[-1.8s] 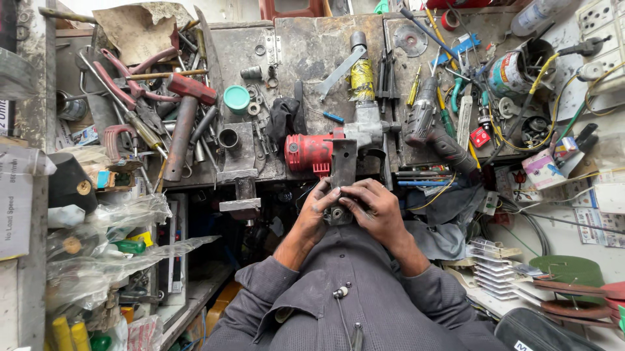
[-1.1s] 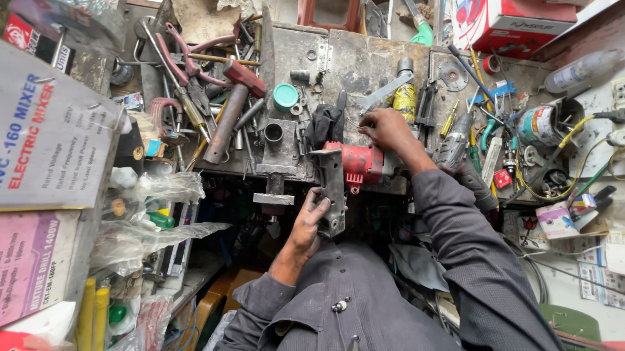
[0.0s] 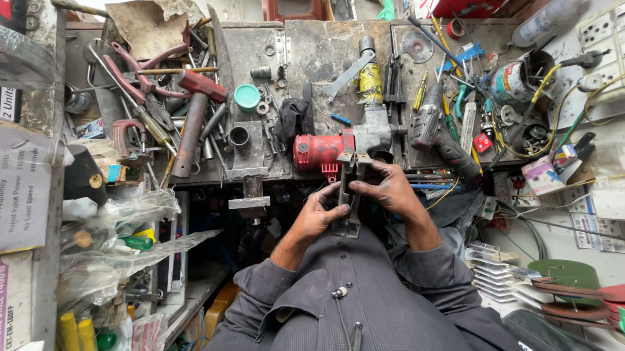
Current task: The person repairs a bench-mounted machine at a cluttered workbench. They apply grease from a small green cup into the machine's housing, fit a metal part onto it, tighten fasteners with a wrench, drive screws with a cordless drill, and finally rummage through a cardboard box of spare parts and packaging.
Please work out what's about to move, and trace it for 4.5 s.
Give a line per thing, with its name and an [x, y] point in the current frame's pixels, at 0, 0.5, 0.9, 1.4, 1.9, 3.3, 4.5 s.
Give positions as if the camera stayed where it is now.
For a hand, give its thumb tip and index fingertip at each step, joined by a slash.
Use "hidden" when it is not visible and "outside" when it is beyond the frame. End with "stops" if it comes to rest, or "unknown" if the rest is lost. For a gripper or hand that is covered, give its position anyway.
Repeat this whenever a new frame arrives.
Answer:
grey plastic handle half: [344, 193] [329, 182] [313, 177] [305, 157] [308, 155] [342, 218] [354, 200]
grey plastic handle half: [357, 193] [382, 184] [408, 167] [399, 174] [402, 175] [327, 103] [327, 103]
left hand: [348, 209]/[350, 183] [323, 195]/[339, 186] [313, 187]/[320, 174] [302, 184]/[297, 154] [302, 180]/[297, 152] [324, 229]/[324, 221] [315, 188]/[319, 180]
right hand: [354, 187]/[350, 166] [390, 167]/[377, 152] [413, 146]/[415, 135] [392, 158]/[405, 140] [398, 157]/[409, 143] [380, 185]/[374, 175] [373, 192]/[369, 191]

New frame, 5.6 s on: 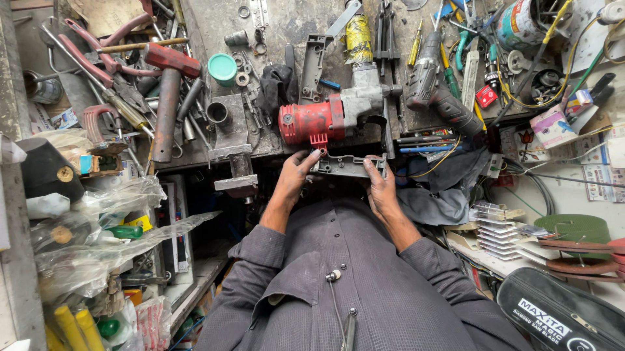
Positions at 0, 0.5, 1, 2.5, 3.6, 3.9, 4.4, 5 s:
thin blue and white wires: hidden hidden hidden hidden [326, 181] [326, 181] [311, 163] [303, 154]
left hand: [317, 153]/[319, 151] [320, 141]/[325, 146] [319, 138]/[324, 141] [321, 141]/[324, 143] [323, 137]/[329, 144] [324, 139]/[325, 141] [312, 163]/[311, 160] [320, 149]/[319, 152]
right hand: [366, 157]/[365, 155] [410, 140]/[370, 140] [397, 107]/[378, 126] [409, 115]/[377, 128] [386, 112]/[375, 118] [385, 117]/[371, 120] [389, 126]/[375, 125] [383, 147]/[372, 144]

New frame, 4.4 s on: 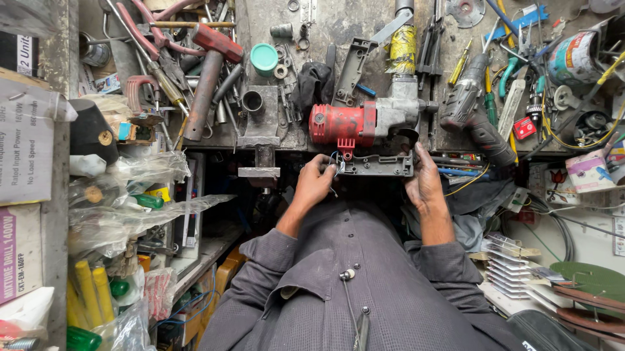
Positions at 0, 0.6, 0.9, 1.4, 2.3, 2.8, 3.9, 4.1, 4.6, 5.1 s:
grey plastic handle half: [375, 167] [376, 165] [376, 166] [381, 165] [381, 165] [382, 164] [377, 167] [376, 169] [382, 170] [397, 171]
thin blue and white wires: [334, 164] [328, 154] [335, 165] [340, 164] [344, 174] [347, 184] [358, 186] [365, 187] [385, 175] [378, 183]
left hand: [335, 164]/[334, 161] [346, 152]/[344, 154] [337, 170]/[336, 173] [336, 169]/[342, 170] [353, 188]/[356, 184] [347, 189]/[347, 172] [354, 153]/[355, 149] [351, 156]/[354, 153] [360, 166]/[351, 153] [372, 180]/[369, 152]
right hand: [420, 141]/[405, 137] [409, 161]/[398, 155] [407, 161]/[396, 156] [412, 179]/[437, 166] [358, 180]/[353, 171] [359, 178]/[352, 168] [365, 164]/[369, 160] [367, 169]/[371, 165] [406, 180]/[410, 179] [430, 231]/[435, 226]

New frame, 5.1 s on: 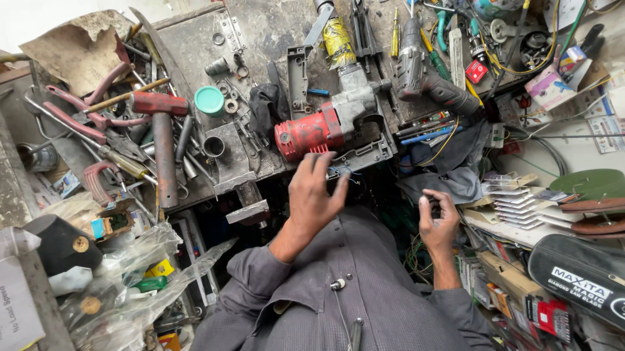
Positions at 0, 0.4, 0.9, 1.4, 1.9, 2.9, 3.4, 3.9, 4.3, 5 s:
small colourful packet: hidden hidden hidden hidden hidden [464, 146] [501, 145] [475, 155] stops
left hand: [347, 176]/[334, 151] [564, 329]/[595, 310] [534, 326]/[561, 302] [517, 294]/[540, 262] [348, 173]/[353, 139] [314, 161]/[296, 126] [308, 157]/[290, 124] [302, 167]/[280, 139] [299, 172]/[275, 144] [292, 202]/[269, 178]
right hand: [423, 198]/[425, 192] [402, 215]/[406, 208] [400, 219]/[402, 213] [399, 207]/[404, 199] [414, 211]/[418, 205] [450, 147]/[446, 139] [485, 155]/[489, 148] [462, 155]/[461, 157] [448, 164]/[477, 174] [428, 116]/[407, 111]

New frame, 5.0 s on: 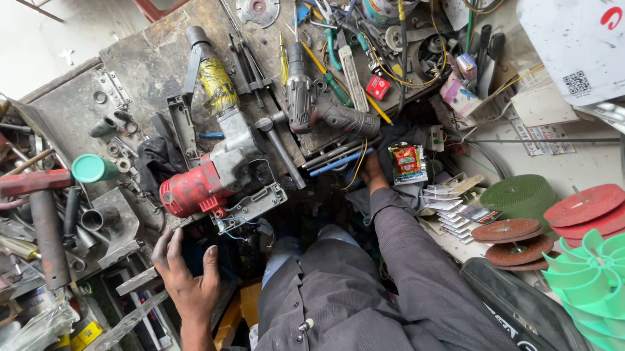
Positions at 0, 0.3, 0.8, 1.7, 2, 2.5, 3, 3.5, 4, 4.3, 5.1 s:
cardboard box of spare parts: hidden hidden [378, 172] [382, 196] [384, 196] [388, 218] [397, 246] [405, 276] [394, 313] [388, 322] [344, 157]
packaged saw blade with papers: hidden hidden [372, 154] [375, 169] [377, 172] [388, 199] [405, 236] [417, 266] [411, 308] [405, 319] [348, 136]
left hand: [212, 246]/[179, 228] [218, 253]/[192, 238] [236, 244]/[216, 227] [363, 186]/[357, 187] [372, 182]/[378, 181] [380, 220]/[362, 199] [386, 260]/[365, 225] [391, 288]/[375, 247] [381, 324]/[371, 278] [376, 336]/[371, 286] [324, 206]/[300, 175]
right hand: [365, 123]/[345, 120] [365, 133]/[348, 128] [384, 179]/[374, 170] [398, 220]/[390, 207] [398, 229]/[393, 215] [398, 264]/[398, 244] [391, 311]/[401, 286] [387, 343]/[402, 317] outside outside [412, 244]/[411, 208]

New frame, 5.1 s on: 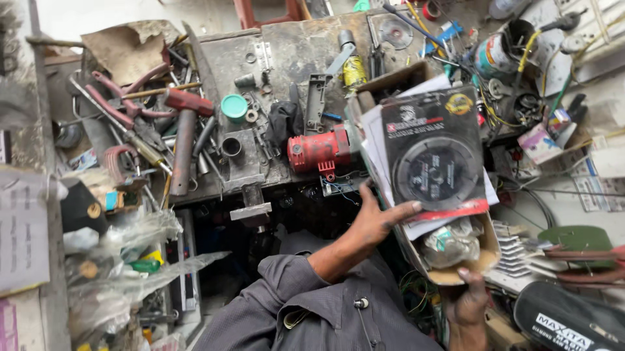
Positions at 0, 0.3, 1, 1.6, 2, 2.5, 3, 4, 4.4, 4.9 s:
cardboard box of spare parts: [423, 175] [362, 133] [346, 136] [345, 136] [346, 133] [349, 133] [348, 134] [339, 145] [335, 146] [332, 146]
packaged saw blade with papers: [433, 158] [349, 111] [332, 118] [337, 117] [336, 114] [336, 115] [345, 103] [438, 110] stops
left hand: [415, 205]/[382, 179] [361, 155]/[335, 154] [354, 158]/[284, 156] [320, 133]/[300, 138] [327, 139]/[292, 131] [333, 144]/[299, 142] [327, 156]/[298, 148] [312, 176]/[290, 160] [314, 176]/[296, 163] [315, 173]/[298, 165]
right hand: [463, 270]/[460, 241] [439, 182]/[423, 169] [422, 160]/[406, 151] [422, 162]/[414, 140] [427, 158]/[428, 133] [349, 101]/[361, 89] [364, 91]/[356, 82] [444, 108]/[443, 109] [454, 111]/[470, 102] [400, 193]/[397, 169]

